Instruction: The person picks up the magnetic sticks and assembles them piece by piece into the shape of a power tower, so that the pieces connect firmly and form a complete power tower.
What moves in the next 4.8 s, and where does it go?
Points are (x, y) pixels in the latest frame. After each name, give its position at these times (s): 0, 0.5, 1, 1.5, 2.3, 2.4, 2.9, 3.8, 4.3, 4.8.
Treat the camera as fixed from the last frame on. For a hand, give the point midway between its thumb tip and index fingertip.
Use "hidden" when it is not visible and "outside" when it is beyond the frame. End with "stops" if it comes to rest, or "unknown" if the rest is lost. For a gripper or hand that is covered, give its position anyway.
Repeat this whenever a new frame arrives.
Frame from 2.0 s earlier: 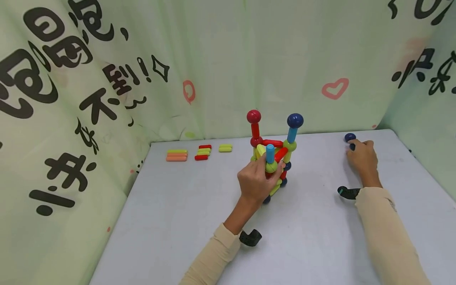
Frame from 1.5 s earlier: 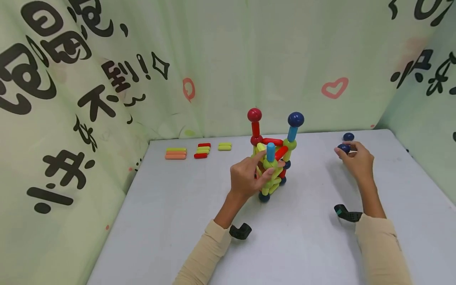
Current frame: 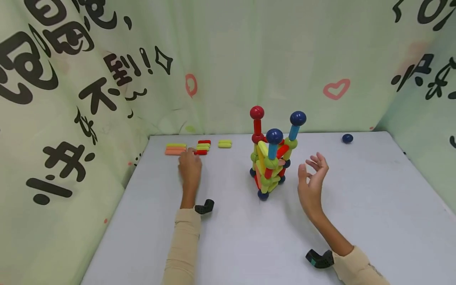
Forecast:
dark blue magnetic ball: (274, 136) (274, 136) (273, 136) (275, 136) (275, 137) (275, 137) (275, 137) (280, 137) (292, 133) (295, 125)
long pink magnetic stick: (173, 153) (179, 156) (224, 127) (251, 115) (265, 123) (266, 125) (266, 128) (264, 128) (258, 129) (258, 143)
long pink magnetic stick: (175, 149) (175, 149) (175, 149) (175, 149) (175, 149) (175, 149) (175, 149) (180, 154) (213, 133) (243, 120)
left hand: (204, 151) (184, 154) (231, 124) (257, 119) (263, 131) (264, 132) (234, 134) (186, 154) (220, 130) (248, 116)
right hand: (310, 159) (279, 173) (273, 174) (273, 172) (284, 123) (284, 123) (290, 135) (271, 159) (274, 166) (278, 164)

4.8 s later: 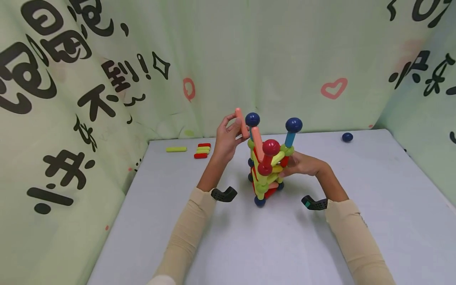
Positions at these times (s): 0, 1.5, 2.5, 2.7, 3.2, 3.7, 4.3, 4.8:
dark blue magnetic ball: (294, 125) (293, 119) (293, 118) (293, 119) (289, 113) (275, 111) (248, 128) (247, 128)
long pink magnetic stick: (258, 144) (260, 144) (260, 143) (260, 143) (264, 142) (266, 148) hidden hidden
long pink magnetic stick: (242, 123) (273, 128) (273, 131) (274, 131) (274, 127) (265, 128) (256, 152) (256, 153)
long yellow-green magnetic stick: (177, 150) (177, 150) (176, 150) (177, 149) (180, 154) (209, 134) (253, 123) (257, 126)
left hand: (247, 117) (267, 135) (192, 152) (187, 152) (186, 153) (218, 132) (258, 130) (259, 140)
right hand: (279, 165) (294, 136) (280, 166) (275, 168) (276, 168) (272, 172) (276, 176) (293, 143)

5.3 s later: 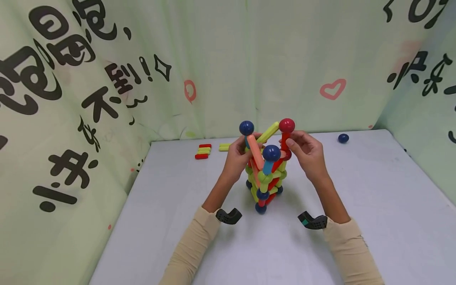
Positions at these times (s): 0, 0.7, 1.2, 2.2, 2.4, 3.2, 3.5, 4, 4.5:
short yellow-green magnetic stick: (224, 150) (224, 150) (224, 150) (232, 121) (239, 108) (268, 119) (272, 124) stops
left hand: (266, 140) (266, 142) (234, 145) (240, 122) (244, 112) (274, 120) (278, 125) (246, 126) (235, 149)
right hand: (292, 138) (292, 138) (280, 172) (275, 187) (275, 187) (296, 128) (296, 127) (283, 159) (279, 187)

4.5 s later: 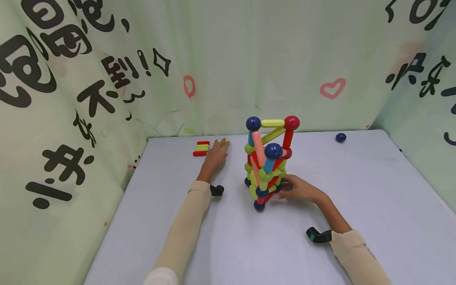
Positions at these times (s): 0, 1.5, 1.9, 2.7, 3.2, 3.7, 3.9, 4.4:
magnetic stick-and-ball tower: (266, 165) (265, 151) stops
dark blue magnetic ball: (254, 124) (265, 107) stops
long pink magnetic stick: (259, 149) (260, 122) (260, 122) hidden hidden hidden hidden hidden
short yellow-green magnetic stick: (272, 123) (279, 115) stops
short yellow-green magnetic stick: hidden (243, 110) (248, 111) (258, 116) stops
short red magnetic stick: (199, 154) (199, 154) (199, 154) (199, 154) (201, 154) (201, 154) (201, 158) (227, 118)
left hand: (234, 147) (248, 113) (251, 111) (258, 115) (222, 140) (209, 155) (209, 158) (236, 123)
right hand: (278, 185) (273, 181) (285, 163) (276, 120) (276, 146) (279, 162) (279, 163) (283, 155)

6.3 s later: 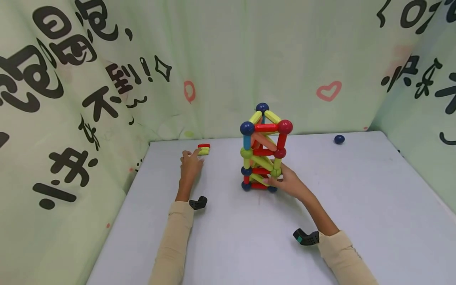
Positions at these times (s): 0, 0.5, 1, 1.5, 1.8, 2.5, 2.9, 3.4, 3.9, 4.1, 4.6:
short yellow-green magnetic stick: (204, 153) (204, 154) (221, 129) (260, 93) (263, 93) stops
short yellow-green magnetic stick: (204, 149) (204, 149) (204, 149) (204, 149) (204, 149) (205, 150) (205, 150) (222, 140) (238, 112) (243, 112) (245, 111)
left hand: (209, 154) (210, 155) (229, 132) (264, 96) (268, 94) (223, 134) (214, 151) (229, 140) (244, 112) (248, 112) (238, 112)
right hand: (271, 170) (271, 180) (270, 179) (271, 179) (271, 180) (270, 179) (270, 178) (270, 178) stops

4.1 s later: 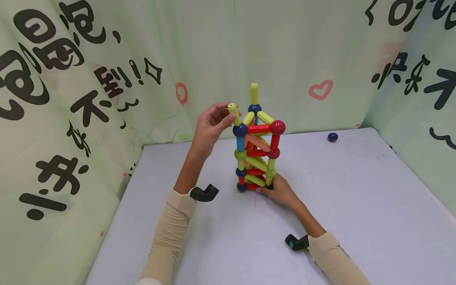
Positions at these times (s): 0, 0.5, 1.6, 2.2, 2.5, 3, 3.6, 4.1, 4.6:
magnetic stick-and-ball tower: (257, 150) (256, 151) (249, 148) stops
dark blue magnetic ball: (254, 110) (257, 110) (265, 110) stops
dark blue magnetic ball: (333, 137) (333, 137) (333, 137) (333, 137) (333, 137) (333, 137) (328, 138) (300, 110) (271, 79)
short red magnetic stick: (259, 129) (256, 129) (240, 122) stops
short yellow-green magnetic stick: (254, 93) (257, 93) (267, 95) stops
short yellow-green magnetic stick: (234, 114) (237, 112) (230, 99) stops
short red magnetic stick: hidden hidden (215, 139) (249, 117) stops
left hand: (241, 113) (230, 113) (221, 142) (253, 120) (254, 121) (232, 112) (236, 111) stops
right hand: (265, 179) (264, 182) (257, 169) (257, 171) (257, 173) (308, 158) (330, 137) (301, 111) (278, 80)

